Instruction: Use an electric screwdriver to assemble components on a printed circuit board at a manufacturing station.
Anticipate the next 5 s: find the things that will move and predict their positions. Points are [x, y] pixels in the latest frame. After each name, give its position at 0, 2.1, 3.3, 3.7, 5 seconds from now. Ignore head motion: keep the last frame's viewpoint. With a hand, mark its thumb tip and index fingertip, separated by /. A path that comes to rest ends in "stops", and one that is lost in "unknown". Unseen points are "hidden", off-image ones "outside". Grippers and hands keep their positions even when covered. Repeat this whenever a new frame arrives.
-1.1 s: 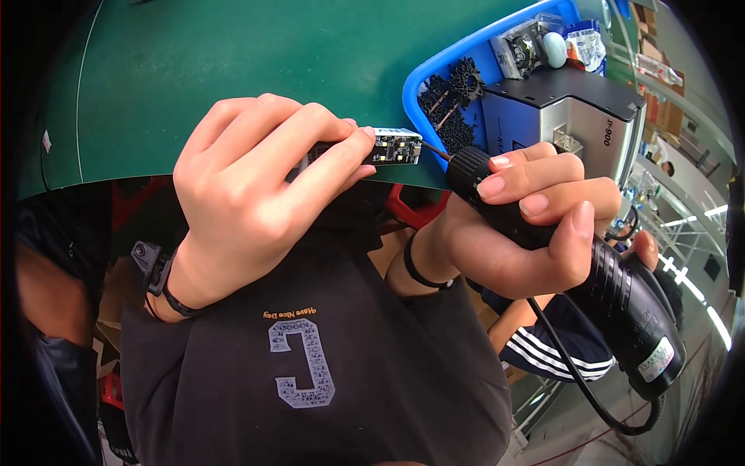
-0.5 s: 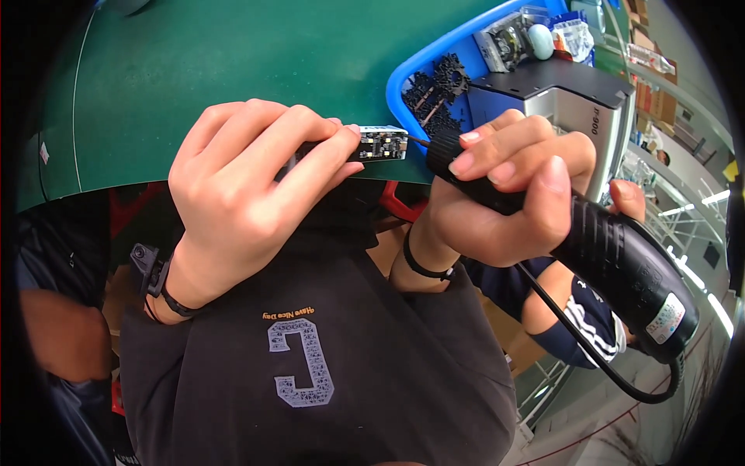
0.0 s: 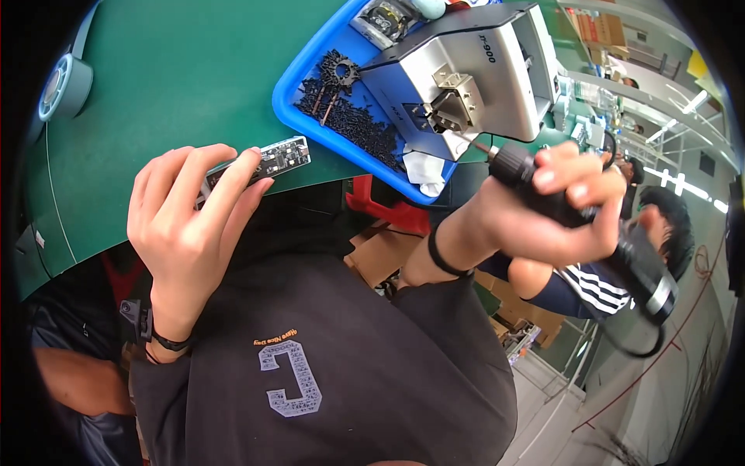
black electric screwdriver: [600, 239] [468, 203] [467, 189] [466, 183] [434, 315]
left hand: [247, 179]/[248, 154] [249, 182]/[250, 151] [249, 183]/[250, 151] [250, 183]/[251, 152] [271, 224]/[262, 209]
right hand: [620, 210]/[586, 193] [442, 180]/[536, 94] [488, 185]/[478, 139] [478, 167]/[431, 136] [494, 363]/[544, 311]

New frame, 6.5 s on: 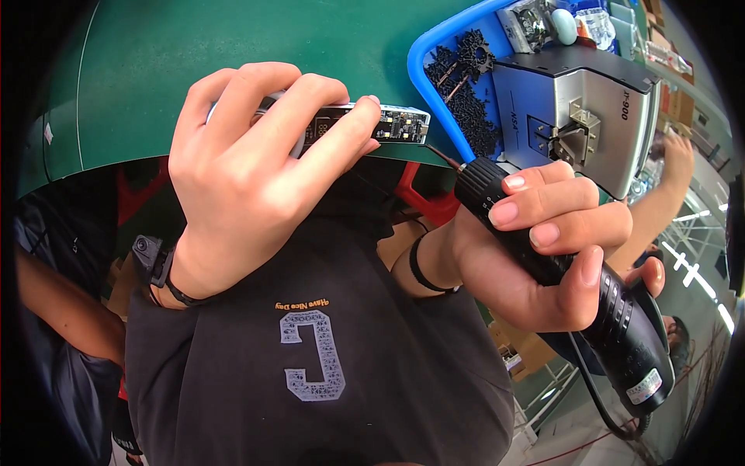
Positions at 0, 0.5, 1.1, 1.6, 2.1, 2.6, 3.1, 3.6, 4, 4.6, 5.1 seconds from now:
black electric screwdriver: [573, 280] [549, 342] [567, 292] [585, 279] [583, 267] [603, 320] [670, 248] [608, 312] [602, 277] [586, 270] [600, 256]
light blue handheld fan with circuit board: [324, 123] [322, 117] [330, 126] [325, 123] [321, 122] [329, 121] [329, 127] [346, 125] stops
left hand: [342, 140]/[363, 102] [375, 180]/[377, 155] [357, 144]/[377, 106] [353, 135]/[373, 101] [356, 134]/[375, 99] [314, 134]/[352, 89] [323, 129]/[303, 60] [356, 131]/[325, 51] [361, 133]/[328, 61] [359, 132]/[327, 69] [359, 136]/[331, 71]
right hand: [598, 283]/[683, 251] [585, 379]/[665, 338] [597, 313]/[673, 283] [590, 263]/[670, 245] [567, 229]/[656, 222] [618, 316]/[669, 299] [676, 206]/[705, 209] [642, 317]/[690, 288] unknown

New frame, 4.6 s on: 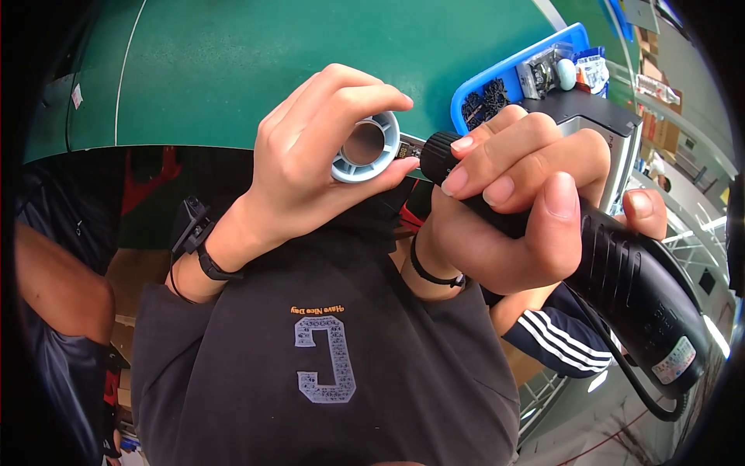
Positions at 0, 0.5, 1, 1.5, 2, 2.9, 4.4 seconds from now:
black electric screwdriver: [584, 247] [590, 245] [639, 274] [650, 233] [573, 286] [548, 285] [569, 269]
light blue handheld fan with circuit board: [398, 146] [403, 145] [396, 145] [394, 147] [404, 151] [404, 148] outside
left hand: [409, 156]/[404, 103] [407, 159]/[405, 104] [381, 151]/[383, 95] [379, 150]/[380, 93] [410, 168]/[408, 106] [411, 166]/[410, 112] unknown
right hand: [568, 207]/[664, 177] [573, 217]/[605, 177] [647, 249]/[649, 231] [650, 199]/[669, 195] [618, 301]/[649, 257] [573, 251]/[649, 235] [569, 232]/[594, 220]

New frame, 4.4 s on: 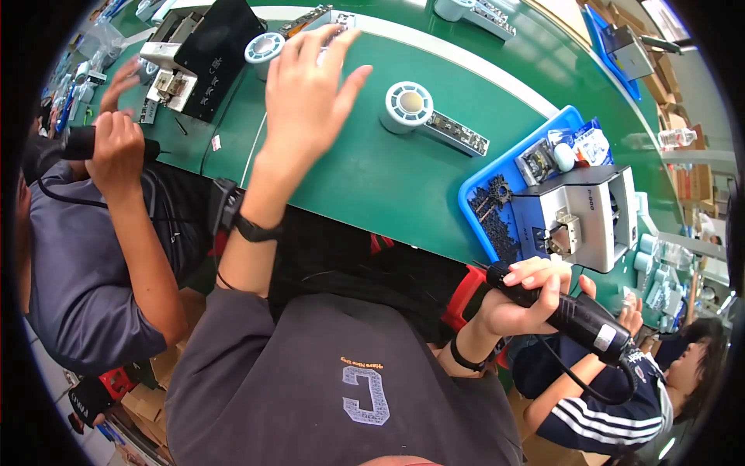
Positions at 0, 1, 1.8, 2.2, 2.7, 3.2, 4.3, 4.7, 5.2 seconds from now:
black electric screwdriver: [566, 312] [574, 324] [629, 305] [633, 274] [575, 298] [555, 258] [566, 270] [642, 306] [645, 248]
light blue handheld fan with circuit board: [329, 33] [368, 211] [406, 226] [407, 224] [414, 220] [405, 219] [419, 218] [414, 222] [409, 217]
left hand: [369, 73]/[357, 39] [368, 220]/[378, 207] [405, 239]/[423, 218] [411, 238]/[430, 217] [415, 237]/[426, 219] [420, 236]/[424, 218] [429, 237]/[431, 221] [414, 235]/[424, 221] [416, 234]/[424, 218]
right hand: [556, 276]/[584, 264] [571, 298]/[601, 280] [656, 310]/[633, 294] [642, 253]/[651, 234] [607, 277]/[634, 251] [561, 237]/[556, 226] [593, 259]/[625, 240] [655, 289]/[645, 287] [631, 221]/[644, 212]

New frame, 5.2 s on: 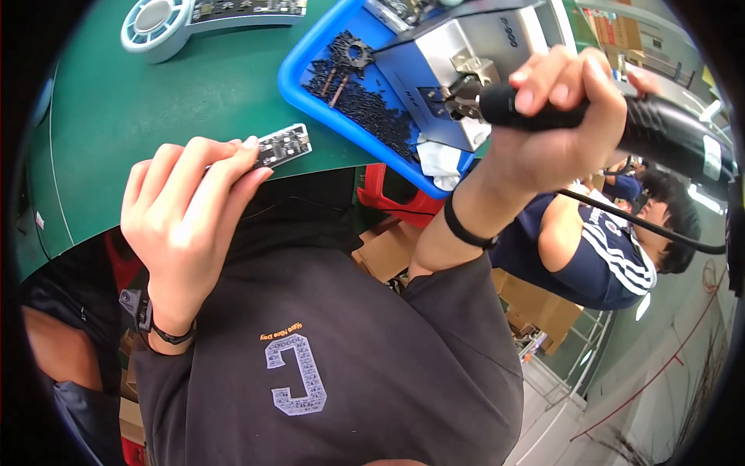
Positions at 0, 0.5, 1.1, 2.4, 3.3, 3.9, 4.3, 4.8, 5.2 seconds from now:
black electric screwdriver: [626, 122] [496, 220] [469, 206] [626, 133] [359, 233] [371, 221] [319, 232] [410, 330] [393, 329]
light blue handheld fan with circuit board: [221, 167] [235, 167] [237, 169] [243, 165] [253, 163] stops
left hand: [253, 171]/[248, 149] [260, 171]/[255, 144] [261, 176]/[255, 147] [254, 163]/[220, 110] [274, 165]/[234, 118] [276, 165]/[235, 121] [275, 168]/[236, 124] [264, 189]/[243, 148] [261, 192]/[257, 172]
right hand: [603, 80]/[614, 68] [478, 183]/[607, 120] [443, 157]/[541, 111] [610, 95]/[640, 78] [384, 199]/outside [386, 171]/outside [327, 182]/outside [506, 374]/[636, 357] [501, 370]/[588, 360]

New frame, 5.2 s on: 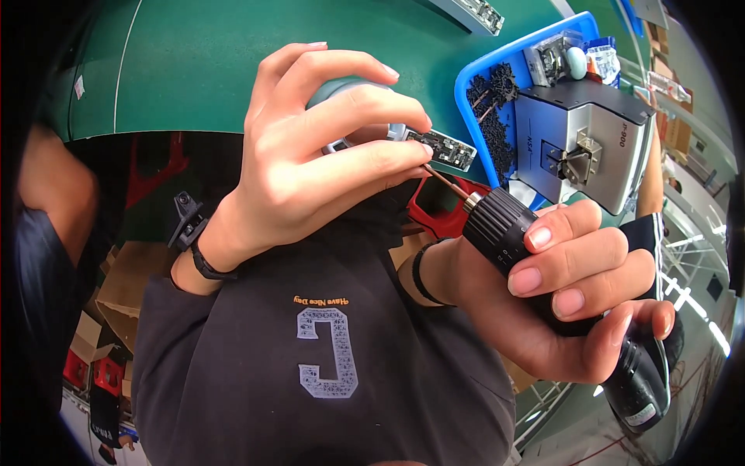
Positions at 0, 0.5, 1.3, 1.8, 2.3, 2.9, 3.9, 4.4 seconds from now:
black electric screwdriver: [570, 317] [593, 263] [594, 247] [607, 234] [647, 284] [670, 228] [564, 292] [572, 269]
left hand: [393, 166]/[415, 148] [399, 146]/[427, 85] [395, 146]/[425, 94] [413, 144]/[430, 97] [392, 137]/[397, 76] [397, 140]/[405, 79] [415, 159]/[424, 97] [409, 155]/[421, 95]
right hand: [624, 342]/[683, 310] [627, 283]/[695, 242] [582, 203]/[681, 172] [532, 140]/[605, 138] [666, 260]/[684, 248] [670, 187]/[691, 189] [566, 250]/[694, 227] [544, 226]/[664, 206]

